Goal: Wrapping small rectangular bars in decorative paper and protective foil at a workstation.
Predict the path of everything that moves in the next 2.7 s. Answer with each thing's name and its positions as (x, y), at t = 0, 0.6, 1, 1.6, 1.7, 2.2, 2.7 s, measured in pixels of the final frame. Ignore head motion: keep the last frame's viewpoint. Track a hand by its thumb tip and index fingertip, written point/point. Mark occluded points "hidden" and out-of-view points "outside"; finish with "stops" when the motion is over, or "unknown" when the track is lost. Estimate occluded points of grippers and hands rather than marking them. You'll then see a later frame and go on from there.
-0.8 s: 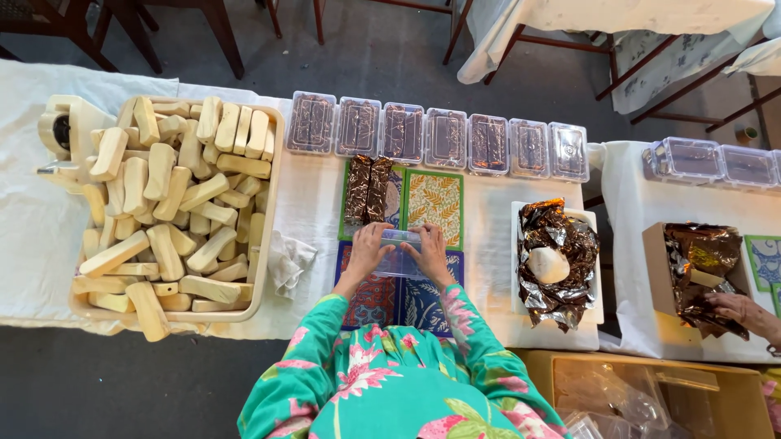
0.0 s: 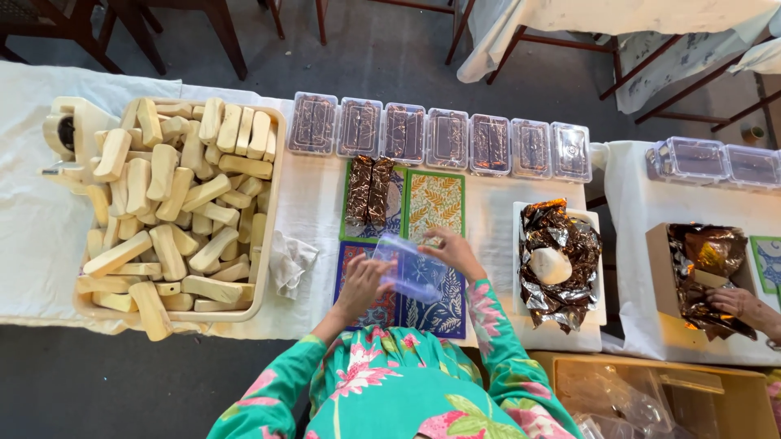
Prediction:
clear plastic hinged box: (406, 267) (399, 260) (408, 228) (422, 224) (417, 225) stops
crumpled white cloth: (293, 262) (293, 262) (293, 262) (293, 262) (293, 262) (291, 259) (367, 233)
left hand: (393, 286)/(393, 263) (370, 289)/(376, 281) (357, 243)/(356, 223) (392, 235)/(390, 222) (387, 231)/(383, 219) (311, 265)/(299, 250) (369, 254)/(369, 245)
right hand: (422, 243)/(422, 235) (437, 237)/(435, 224) (449, 245)/(451, 239) (426, 259)/(445, 262) (417, 264)/(434, 265) (387, 285)/(384, 283) (416, 259)/(397, 252)

